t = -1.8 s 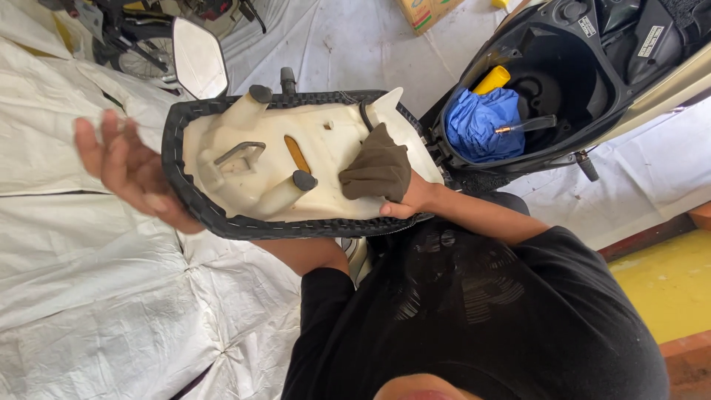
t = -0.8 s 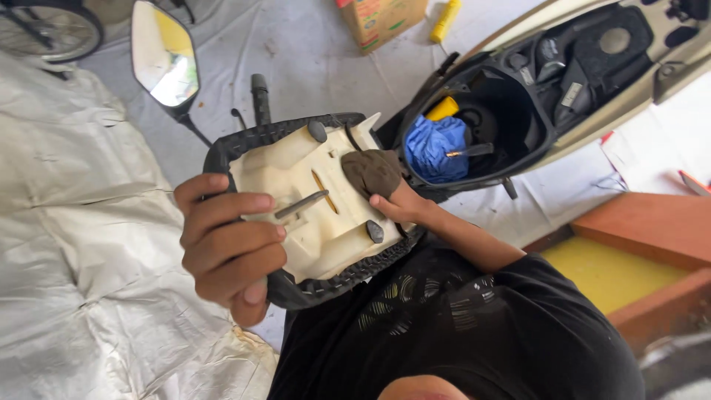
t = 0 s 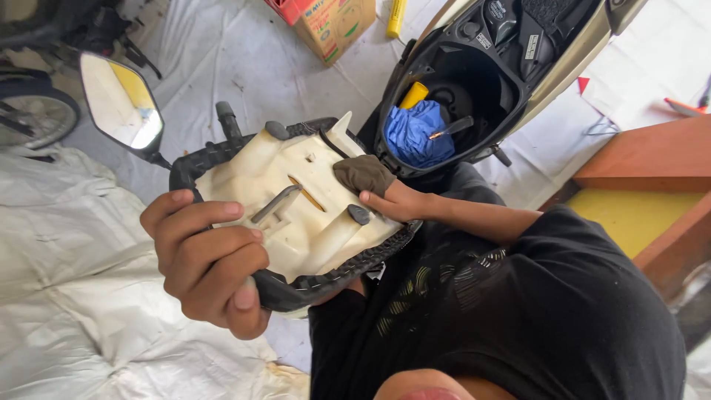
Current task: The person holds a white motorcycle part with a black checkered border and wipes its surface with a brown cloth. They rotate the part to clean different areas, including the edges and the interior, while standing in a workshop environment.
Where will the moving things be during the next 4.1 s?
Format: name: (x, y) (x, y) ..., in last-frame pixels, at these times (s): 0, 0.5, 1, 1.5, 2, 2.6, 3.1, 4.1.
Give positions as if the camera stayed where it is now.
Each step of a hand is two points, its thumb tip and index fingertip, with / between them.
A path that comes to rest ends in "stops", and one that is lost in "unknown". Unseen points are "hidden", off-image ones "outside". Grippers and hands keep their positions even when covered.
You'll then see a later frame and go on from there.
white motorcycle seat with black checkered border: (294, 211) (328, 189) (329, 177) (317, 205) (323, 218) (330, 253) (330, 313) (373, 322)
brown cloth: (363, 174) (369, 164) (387, 184) (375, 187) (374, 186) (379, 182) (380, 187) (402, 192)
left hand: (254, 289)/(268, 252) (262, 299)/(275, 259) (267, 278)/(279, 254) (249, 302)/(269, 283) (278, 313)/(307, 291) (328, 326)/(339, 327) outside outside
right hand: (362, 197)/(341, 177) (370, 186)/(351, 176) (406, 219)/(372, 201) (404, 227)/(363, 208) (401, 219)/(365, 205) (401, 216)/(373, 201) (403, 225)/(375, 209) (414, 224)/(397, 227)

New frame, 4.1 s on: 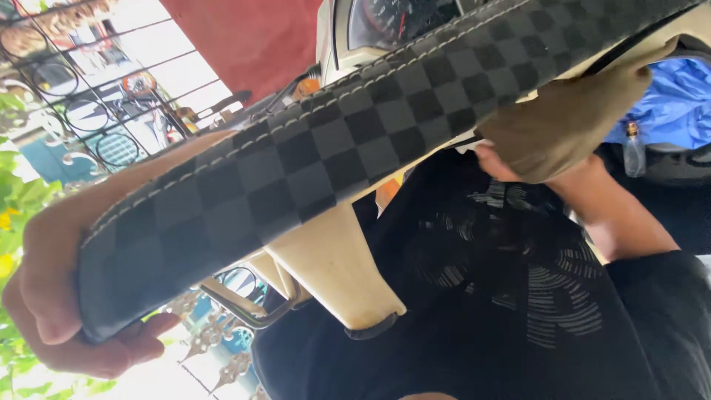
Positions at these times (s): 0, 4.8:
white motorcycle seat with black checkered border: (333, 172) outside
brown cloth: (561, 124) outside
left hand: (120, 285)/(176, 286) outside
right hand: (494, 142)/(492, 105) outside

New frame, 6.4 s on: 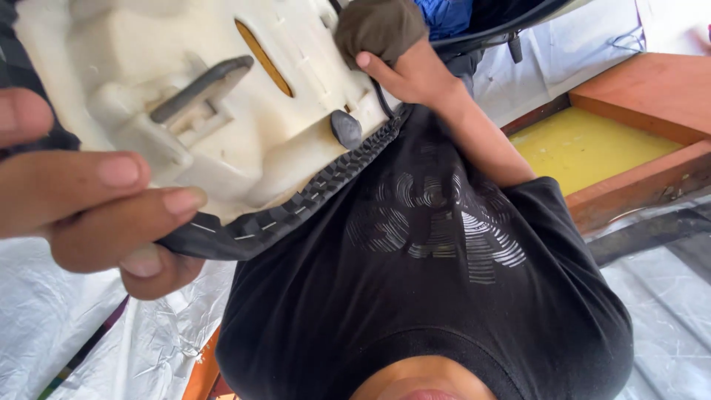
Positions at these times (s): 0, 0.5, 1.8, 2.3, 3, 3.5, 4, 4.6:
white motorcycle seat with black checkered border: (217, 111) (213, 99) (240, 73) (235, 95) (209, 156) (223, 158) (209, 144) (232, 138)
brown cloth: (380, 30) (383, 36) (390, 3) (394, 31) (383, 34) (391, 41) (380, 13) (388, 19)
left hand: (147, 230)/(185, 182) (105, 249)/(138, 184) (79, 241)/(123, 161) (55, 277)/(110, 181) (22, 315)/(95, 196) (64, 320)/(136, 214) (37, 306)/(101, 200) (61, 310)/(135, 202)
right hand: (362, 50)/(358, 22) (371, 66)/(365, 54) (361, 51)/(363, 31) (366, 80)/(372, 66) (357, 83)/(361, 62) (359, 79)/(363, 69) (357, 44)/(353, 22) (362, 36)/(361, 32)

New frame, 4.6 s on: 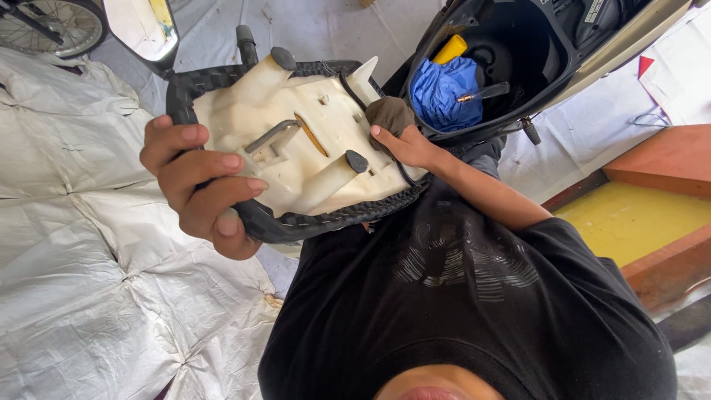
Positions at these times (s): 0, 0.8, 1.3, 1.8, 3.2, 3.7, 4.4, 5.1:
white motorcycle seat with black checkered border: (298, 147) (295, 149) (292, 145) (285, 144) (287, 142) (293, 144) (299, 153) (288, 161)
brown cloth: (389, 117) (389, 120) (386, 118) (388, 118) (392, 108) (366, 104) stops
left hand: (225, 219)/(257, 177) (225, 216)/(257, 176) (222, 222)/(256, 182) (227, 227)/(258, 186) (219, 222)/(250, 184) (224, 219)/(251, 181) (224, 228)/(251, 189) (218, 231)/(247, 187)
right hand: (373, 129)/(373, 128) (374, 124)/(373, 118) (378, 118)/(373, 115) (377, 124)/(371, 117) (368, 125)/(372, 108) (360, 103)/(356, 93) (358, 105)/(360, 126) (356, 114)/(357, 120)

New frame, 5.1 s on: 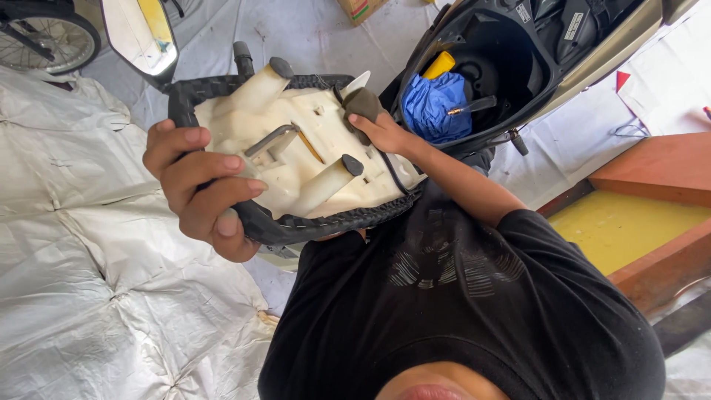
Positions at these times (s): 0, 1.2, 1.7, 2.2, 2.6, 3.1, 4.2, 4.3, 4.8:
white motorcycle seat with black checkered border: (294, 153) (277, 158) (275, 159) (274, 157) (275, 163) (284, 144) (300, 154) stops
brown cloth: (361, 108) (382, 122) (378, 119) (364, 104) (395, 126) (385, 134) (377, 156) (377, 152) (377, 158)
left hand: (226, 219)/(254, 178) (224, 229)/(253, 191) (230, 232)/(263, 197) (227, 234)/(262, 199) (227, 241)/(262, 206) (220, 236)/(256, 196) (223, 232)/(250, 196) (222, 230)/(254, 195) (223, 237)/(252, 196)
right hand: (351, 118)/(352, 125) (372, 142)/(364, 133) (372, 139)/(366, 132) (370, 135)/(367, 128) (379, 148)/(377, 141) (374, 154)/(368, 138) (380, 189)/(354, 165) (378, 174)/(363, 152) (378, 179)/(357, 154)

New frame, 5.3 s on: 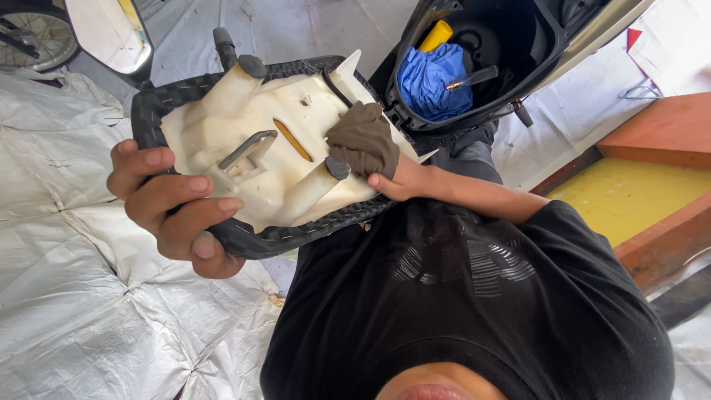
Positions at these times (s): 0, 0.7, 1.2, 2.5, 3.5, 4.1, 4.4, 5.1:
white motorcycle seat with black checkered border: (278, 153) (276, 154) (280, 158) (298, 157) (288, 142) (290, 121) (315, 122) (326, 111)
brown cloth: (363, 140) (364, 141) (361, 133) (371, 142) (363, 142) (374, 122) (376, 127) (401, 120)
left hand: (202, 245)/(230, 199) (201, 244)/(226, 200) (200, 242)/(229, 196) (207, 243)/(233, 199) (194, 233)/(225, 189) (186, 212)/(223, 169) (209, 204)/(234, 167) (189, 196)/(217, 154)
right hand: (369, 182)/(343, 153) (374, 176)/(349, 142) (366, 164)/(345, 131) (378, 180)/(351, 156) (373, 182)/(344, 158) (371, 151)/(342, 129) (381, 160)/(352, 140) (398, 164)/(368, 146)

